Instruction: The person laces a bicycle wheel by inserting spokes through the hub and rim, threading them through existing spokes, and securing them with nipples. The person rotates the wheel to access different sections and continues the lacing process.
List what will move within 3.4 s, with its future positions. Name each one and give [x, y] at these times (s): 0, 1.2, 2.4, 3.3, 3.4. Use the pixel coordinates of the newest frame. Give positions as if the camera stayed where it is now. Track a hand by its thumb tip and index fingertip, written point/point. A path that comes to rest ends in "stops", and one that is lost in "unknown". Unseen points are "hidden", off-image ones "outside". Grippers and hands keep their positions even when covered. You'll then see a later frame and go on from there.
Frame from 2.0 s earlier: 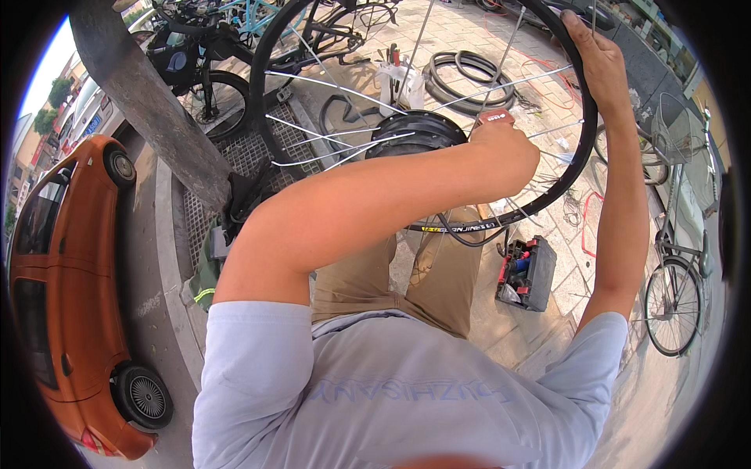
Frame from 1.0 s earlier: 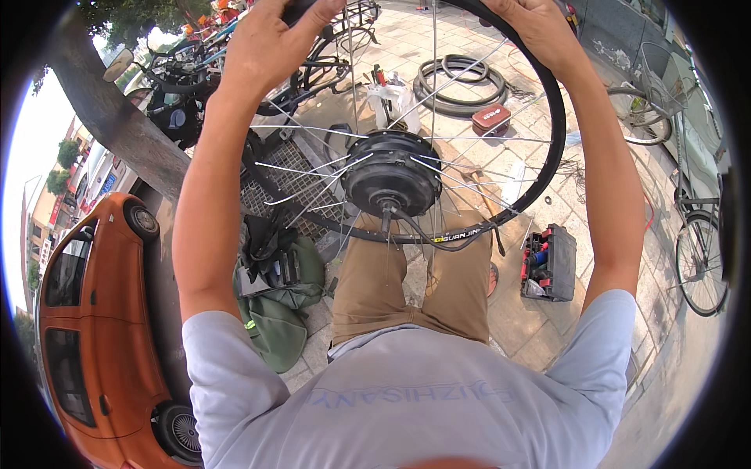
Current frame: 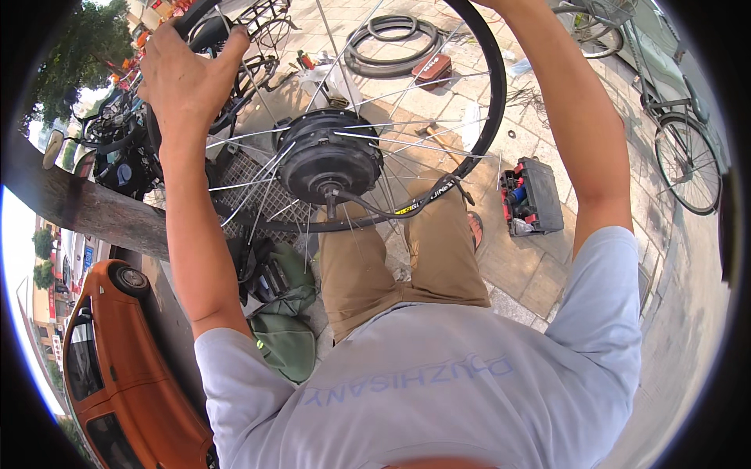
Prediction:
black bicycle wheel with hub motor: [330, 150] [232, 213] [253, 193] [295, 162] [297, 161]
loose silver spoke: hidden [447, 188] [456, 131] outside outside
left hand: [236, 34]/[174, 26] outside [117, 23]/outside outside outside
right hand: outside [455, 198]/[456, 198] [453, 149]/[451, 152] outside outside

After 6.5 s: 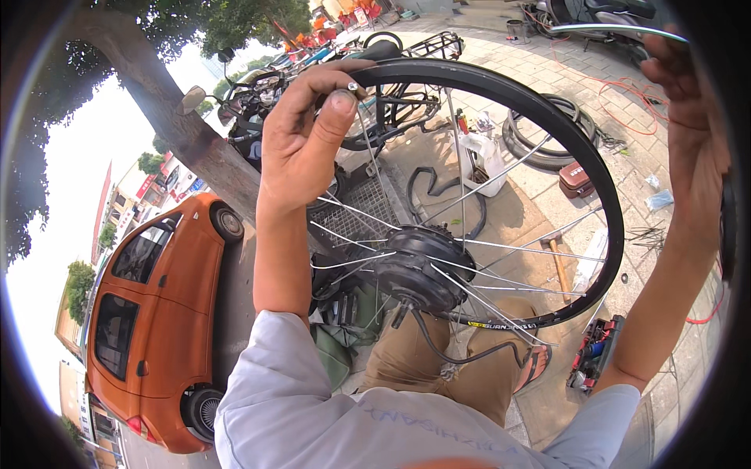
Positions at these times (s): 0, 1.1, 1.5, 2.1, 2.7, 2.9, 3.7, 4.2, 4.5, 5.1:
black bicycle wheel with hub motor: [425, 260] [381, 273] [391, 266] [385, 270] [384, 274] [376, 273] [396, 264] [387, 267] [392, 267] [401, 265]
loose silver spoke: [618, 28] [321, 42] [331, 52] hidden hidden hidden [283, 74] [267, 73] [293, 63] [285, 65]
small silver spoke nipple: [353, 87] [343, 68] [350, 55] hidden hidden hidden hidden [288, 96] [316, 85] [307, 89]
left hand: [349, 96]/[354, 81] [332, 84]/[344, 68] [325, 72]/[346, 51] [329, 56]/[348, 60] [348, 69]/[354, 59] [298, 52]/[324, 34] [260, 74]/[290, 64] [249, 81]/[282, 67] [260, 76]/[286, 63] [276, 80]/[293, 71]

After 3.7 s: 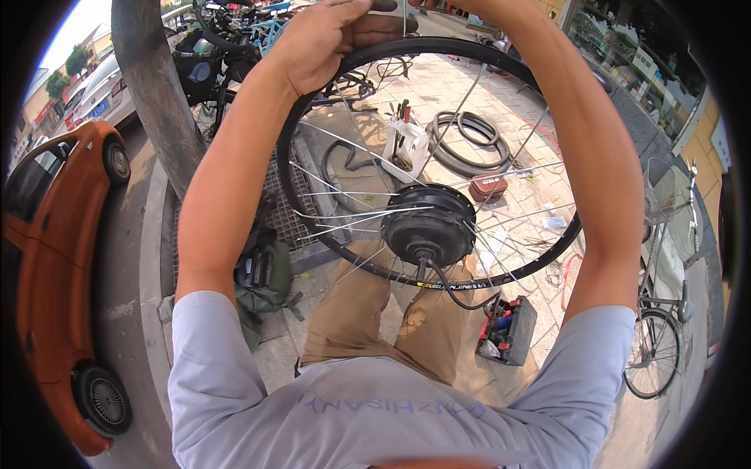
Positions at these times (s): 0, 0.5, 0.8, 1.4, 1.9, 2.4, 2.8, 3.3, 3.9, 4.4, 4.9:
black bicycle wheel with hub motor: [428, 218] [423, 219] [422, 220] [426, 220] [428, 217] [356, 214] [250, 198] [237, 201] [240, 199] [396, 212] [434, 223]
loose silver spoke: [405, 16] [391, 5] [389, 9] [384, 5] outside hidden hidden hidden hidden outside hidden
left hand: outside/[393, 9] outside/[385, 6] outside/[386, 5] [384, 14]/[381, 14] [377, 13]/[377, 15] outside outside outside outside [369, 4]/[361, 4] [418, 8]/[407, 15]

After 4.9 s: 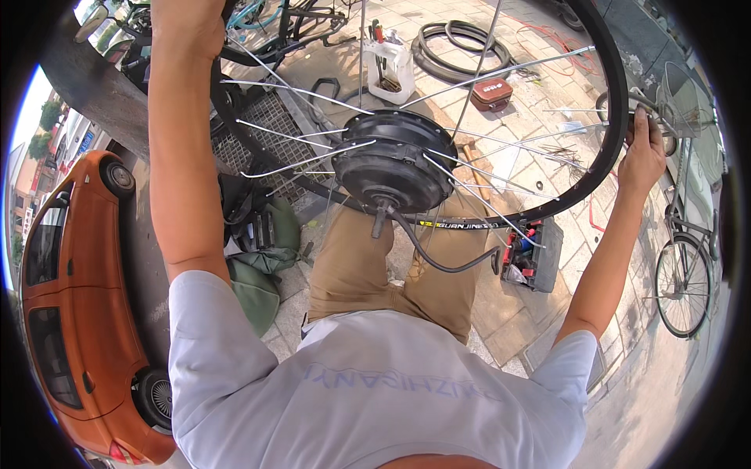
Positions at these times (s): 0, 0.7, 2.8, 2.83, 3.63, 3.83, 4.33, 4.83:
black bicycle wheel with hub motor: [394, 155] [396, 156] [386, 147] [386, 145] [376, 159] [379, 163] [396, 160] [391, 154]
right hand: [640, 114]/[633, 107] [463, 19]/[453, 27] [472, 190]/[435, 164] [460, 197]/[424, 170] outside outside outside [408, 6]/outside

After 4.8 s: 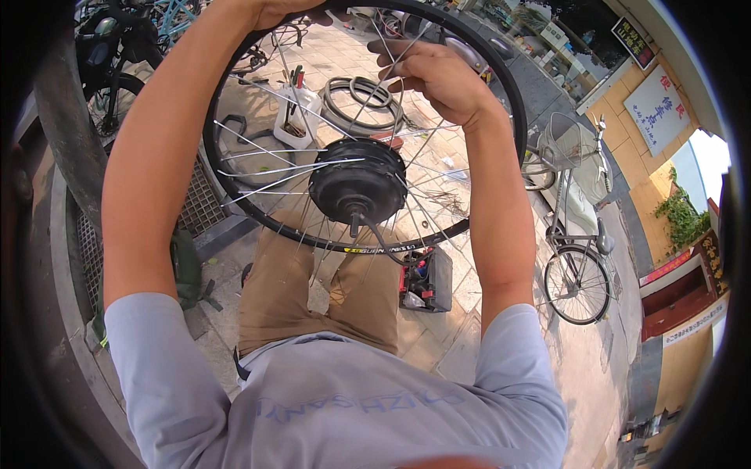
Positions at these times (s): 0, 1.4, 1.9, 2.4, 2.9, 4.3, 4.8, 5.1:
left hand: outside outside/[370, 28] outside/[375, 10] outside/[361, 32] outside/[363, 22] [385, 2]/[366, 31] outside/[363, 25] outside/[368, 31]
right hand: [400, 66]/[377, 51] [378, 90]/[367, 88] [372, 89]/[355, 81] [375, 90]/[360, 84] [373, 96]/[363, 97] [380, 81]/[361, 81] [414, 61]/[402, 65] outside

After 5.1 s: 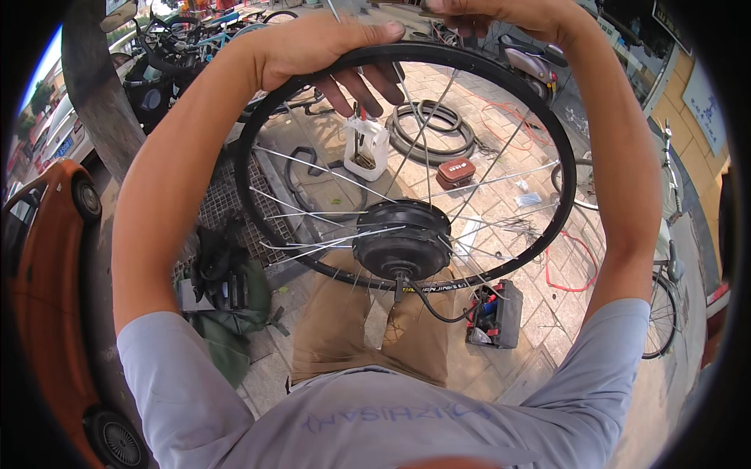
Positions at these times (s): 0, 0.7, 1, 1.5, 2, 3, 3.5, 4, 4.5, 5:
black bicycle wheel with hub motor: [401, 234] [402, 224] [402, 224] [406, 225] [403, 224] [409, 223] [406, 223] [407, 219] [403, 220] [400, 213]
loose silver spoke: [332, 9] [291, 18] [284, 35] [283, 44] [269, 48] hidden hidden hidden hidden hidden
left hand: [407, 27]/[392, 76] [390, 56]/[342, 89] [365, 92]/[323, 88] [377, 149]/[357, 117] [414, 131]/[398, 121] [393, 125]/[371, 92] [391, 120]/[369, 91] [387, 115]/[377, 96] [389, 121]/[373, 101] [384, 116]/[371, 95]
right hand: outside/[441, 9] [389, 71]/[380, 81] [385, 76]/[377, 87] [387, 74]/[382, 85] [378, 82]/[368, 84] [399, 147]/[401, 153] [395, 142]/[395, 142] [409, 154]/[398, 146] [401, 149]/[394, 140] [401, 146]/[393, 138]

